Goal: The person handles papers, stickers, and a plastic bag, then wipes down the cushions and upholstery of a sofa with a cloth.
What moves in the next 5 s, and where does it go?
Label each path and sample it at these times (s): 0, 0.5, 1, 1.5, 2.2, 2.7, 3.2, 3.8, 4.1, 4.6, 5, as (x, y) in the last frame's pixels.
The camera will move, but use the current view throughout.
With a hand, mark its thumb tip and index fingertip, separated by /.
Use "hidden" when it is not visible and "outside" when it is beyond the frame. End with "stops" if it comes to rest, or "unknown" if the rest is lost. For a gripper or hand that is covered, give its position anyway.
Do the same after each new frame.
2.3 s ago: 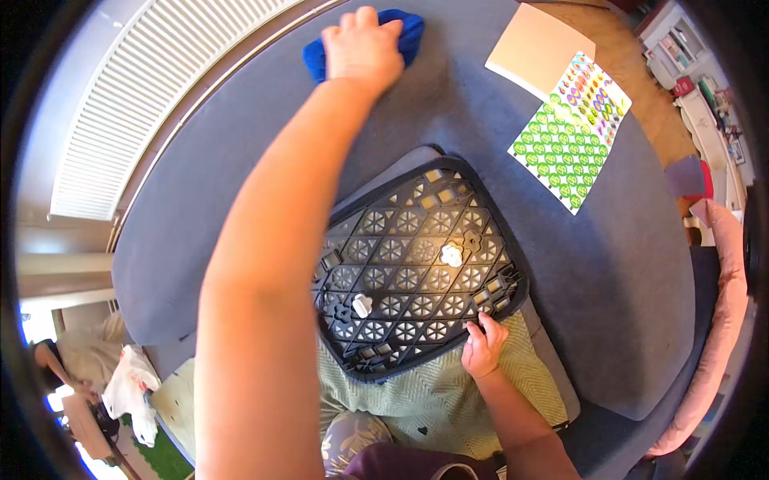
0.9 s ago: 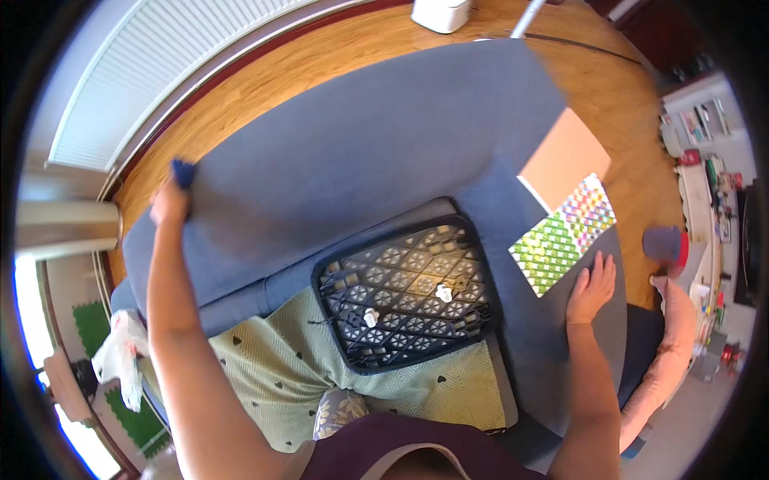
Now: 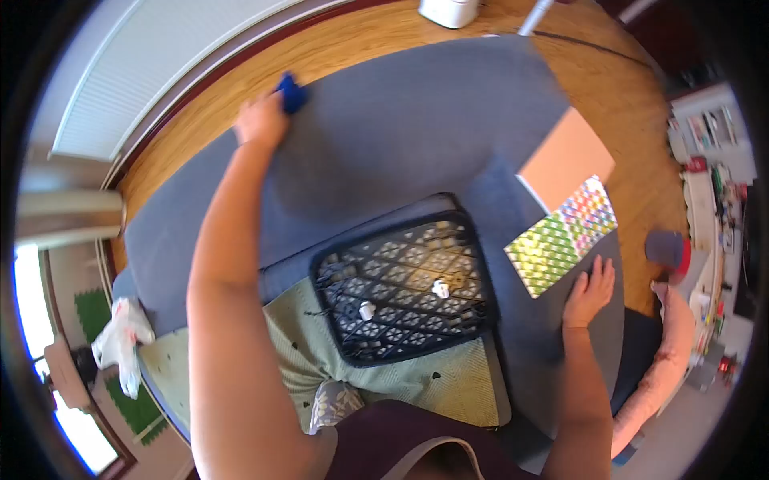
blue cloth: (287, 94) (429, 56) (154, 193) (382, 97) (395, 126) (139, 263) (152, 237) (134, 239) (178, 175) (145, 201) (123, 236)
left hand: (274, 113)/(274, 104) (432, 68)/(424, 56) (166, 189)/(161, 184) (362, 113)/(363, 104) (392, 138)/(390, 121) (145, 267)/(141, 263) (151, 253)/(149, 244) (137, 255)/(131, 241) (177, 176)/(178, 164) (152, 195)/(153, 191) (130, 244)/(127, 238)
right hand: (586, 275)/(601, 258) (588, 274)/(603, 257) (587, 273)/(600, 256) (590, 271)/(602, 254) (590, 271)/(602, 254) (601, 261)/(610, 246) (275, 162)/(273, 132) stops

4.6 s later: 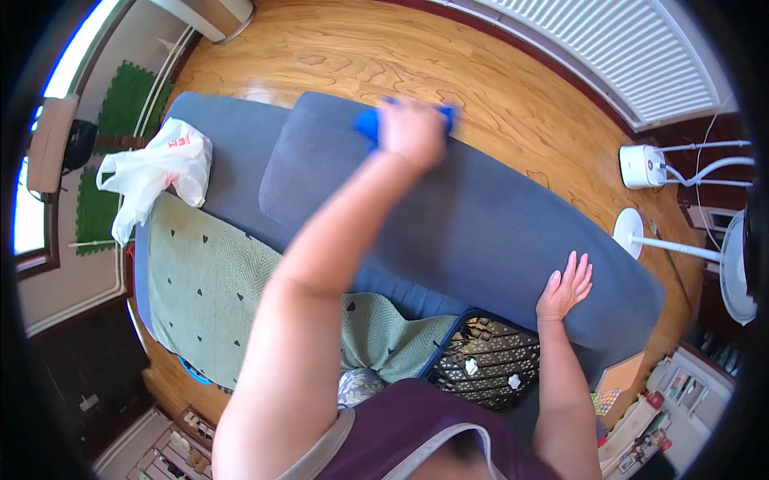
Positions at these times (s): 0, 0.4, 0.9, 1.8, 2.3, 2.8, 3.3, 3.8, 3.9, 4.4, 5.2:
blue cloth: (404, 121) (298, 96) (306, 132) (256, 107) (334, 100) (344, 104) (259, 199) (297, 224) (246, 205) (252, 171) (419, 264)
left hand: (428, 134)/(424, 125) (301, 116)/(299, 102) (291, 145)/(295, 116) (265, 122)/(266, 113) (338, 115)/(336, 98) (339, 117)/(348, 107) (254, 217)/(250, 198) (288, 237)/(285, 219) (274, 227)/(267, 207) (275, 197)/(273, 174) (386, 265)/(405, 249)

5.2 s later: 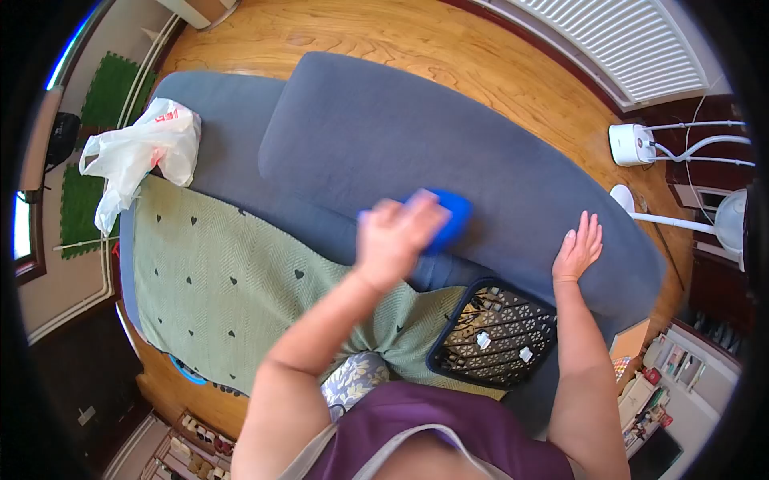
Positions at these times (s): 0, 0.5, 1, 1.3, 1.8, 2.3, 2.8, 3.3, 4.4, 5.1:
blue cloth: (441, 218) (482, 184) (543, 235) (389, 64) (357, 53) (571, 190) (527, 160) (487, 171) (644, 259) (633, 229)
left hand: (404, 223)/(426, 201) (433, 186)/(461, 167) (533, 236)/(547, 226) (408, 87)/(406, 77) (357, 56)/(348, 58) (567, 194)/(575, 191) (511, 188)/(517, 171) (479, 194)/(481, 175) (530, 175)/(531, 147) (529, 174)/(530, 146)
right hand: (571, 231)/(585, 212) (570, 233)/(585, 215) (571, 235)/(585, 217) (573, 236)/(586, 218) (572, 234)/(584, 216) (572, 235)/(585, 216) (573, 235)/(592, 220) (577, 236)/(592, 223) (637, 249)/(656, 247) (632, 236)/(636, 226)

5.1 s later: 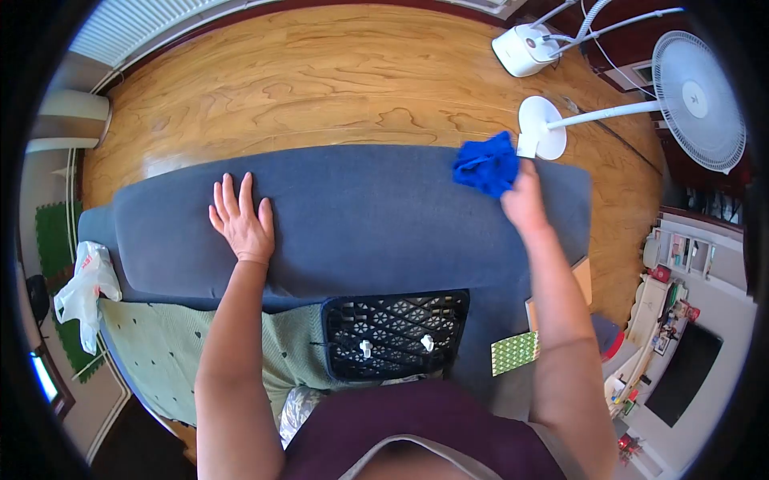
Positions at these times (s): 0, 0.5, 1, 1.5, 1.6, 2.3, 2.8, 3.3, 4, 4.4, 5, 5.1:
blue cloth: (487, 164) (503, 181) (424, 175) (332, 213) (477, 190) (551, 158) (565, 205) (493, 211) (536, 226) (463, 231) (425, 354) (533, 378)
right hand: (488, 175)/(492, 158) (498, 196)/(514, 159) (434, 191)/(439, 167) (356, 212)/(357, 203) (477, 208)/(488, 192) (540, 172)/(552, 173) (544, 214)/(555, 212) (499, 229)/(509, 221) (510, 242)/(522, 244) (467, 254)/(479, 248) (426, 370)/(447, 350) (517, 381)/(532, 372)

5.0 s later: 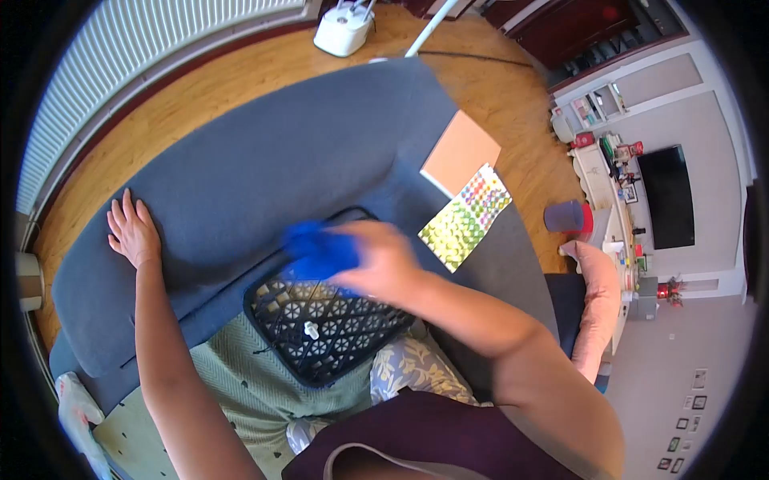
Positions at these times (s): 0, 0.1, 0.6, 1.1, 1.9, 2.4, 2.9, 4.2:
blue cloth: (320, 251) (481, 225) (508, 251) (505, 249) (507, 253) (494, 209) (422, 61) (402, 59)
green and multicolored sticker sheet: (466, 217) (466, 217) (466, 217) (460, 176) (354, 340) stops
peach notebook: (459, 152) (459, 152) (459, 152) (466, 136) (358, 300) stops
left hand: (137, 203)/(123, 190) (135, 205)/(122, 194) (450, 227)/(427, 209) (451, 174)/(437, 160) (333, 315)/(315, 289) (313, 116)/(297, 96) (305, 117)/(294, 93) (306, 119)/(294, 96)
right hand: (335, 270)/(341, 234) (466, 239)/(477, 223) (509, 266)/(528, 241) (508, 267)/(528, 240) (515, 269)/(527, 241) (505, 228)/(515, 195) (419, 71)/(422, 52) (403, 65)/(408, 51)

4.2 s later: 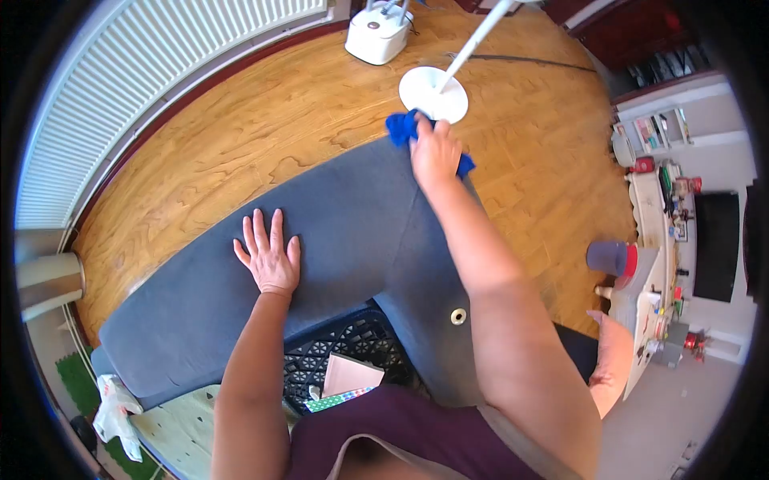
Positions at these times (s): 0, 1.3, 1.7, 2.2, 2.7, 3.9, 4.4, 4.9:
blue cloth: (413, 133) (366, 224) (391, 139) (409, 212) (409, 212) (415, 197) (363, 259) (387, 226)
right hand: (414, 144)/(421, 123) (370, 228)/(361, 199) (390, 120)/(379, 120) (486, 249)/(500, 227) stops

